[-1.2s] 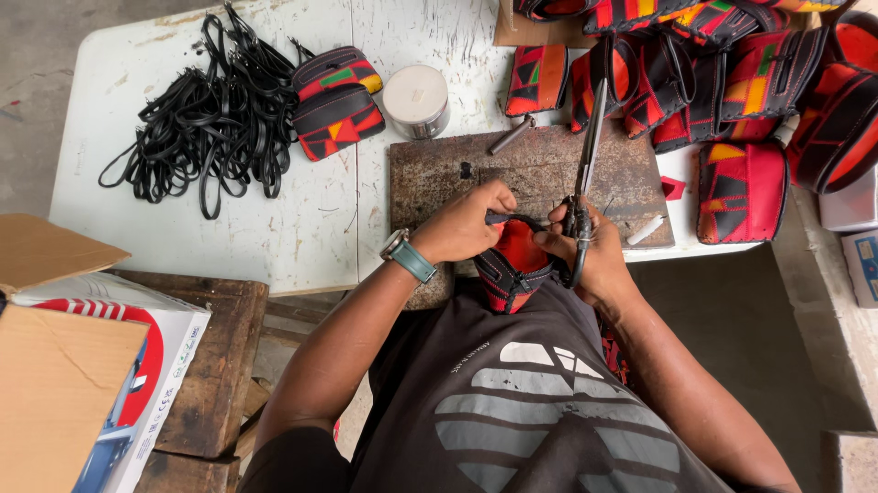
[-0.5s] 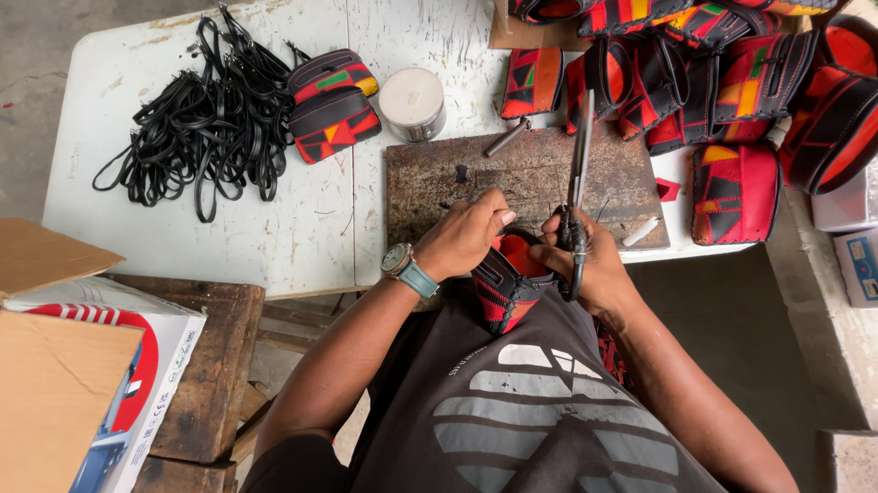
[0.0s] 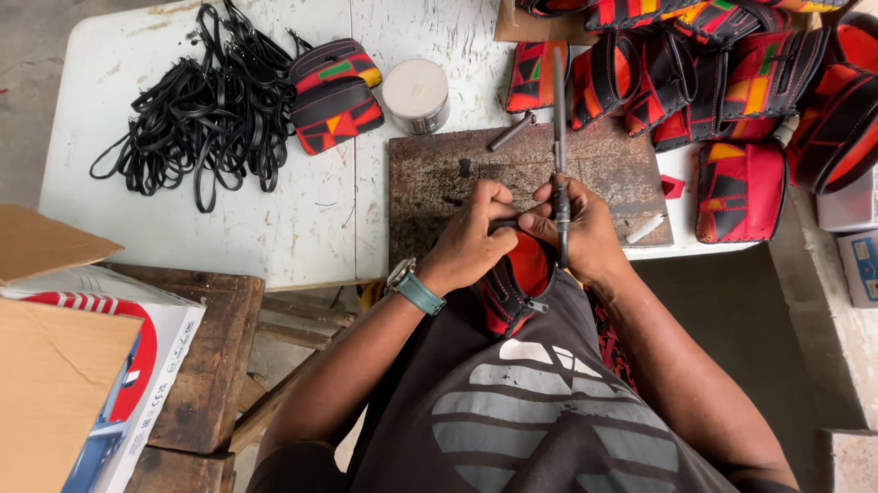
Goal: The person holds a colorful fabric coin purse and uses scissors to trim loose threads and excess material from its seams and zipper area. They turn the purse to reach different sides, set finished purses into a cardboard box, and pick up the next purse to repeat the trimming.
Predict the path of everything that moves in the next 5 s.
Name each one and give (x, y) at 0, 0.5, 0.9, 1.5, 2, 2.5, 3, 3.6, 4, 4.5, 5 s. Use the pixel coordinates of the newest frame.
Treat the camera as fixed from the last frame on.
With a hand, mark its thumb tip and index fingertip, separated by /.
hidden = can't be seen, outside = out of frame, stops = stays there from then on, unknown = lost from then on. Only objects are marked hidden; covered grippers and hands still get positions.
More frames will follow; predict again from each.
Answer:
red and orange patterned coin purse: (534, 77) (534, 77) (534, 77) (534, 77) (534, 77) (534, 77) (534, 77) (557, 69) (569, 67) (576, 36) (576, 36)
left hand: (512, 226)/(505, 196) (531, 230)/(522, 228) (532, 221)/(523, 225) (538, 225)/(528, 228) (507, 218)/(501, 227) (417, 270)/(374, 260) (648, 225)/(664, 74) (535, 27)/(501, 3) (564, 36)/(519, 2) (546, 122)/(500, 59) (511, 134)/(502, 104)
right hand: (521, 225)/(536, 201) (561, 231)/(575, 222) (592, 337)/(615, 343) (580, 337)/(610, 350) (559, 330)/(582, 309) (559, 256)/(585, 251) (662, 156)/(672, 148) (550, 38)/(592, 13) (570, 37)/(600, 15) (660, 27)/(694, 5) (711, 62)/(738, 44)

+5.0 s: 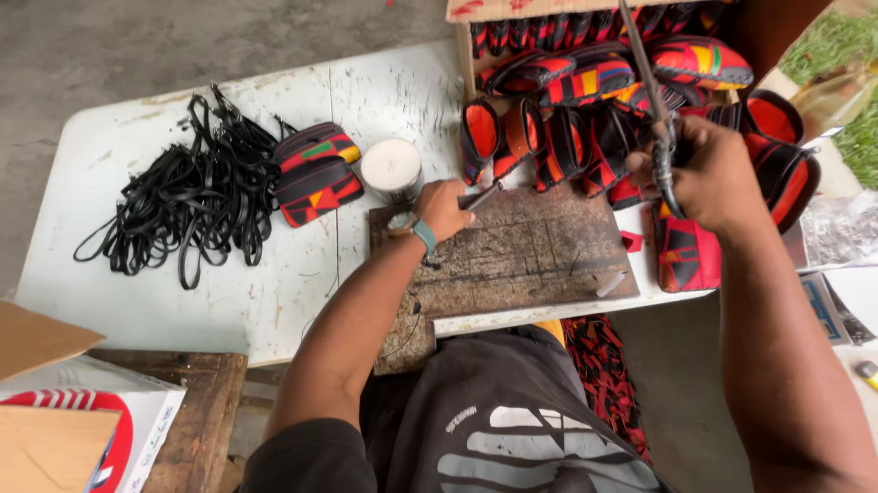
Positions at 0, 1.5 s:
left hand: (473, 216)/(463, 190) (547, 68)/(537, 40)
right hand: (629, 167)/(650, 150) (656, 221)/(666, 228)

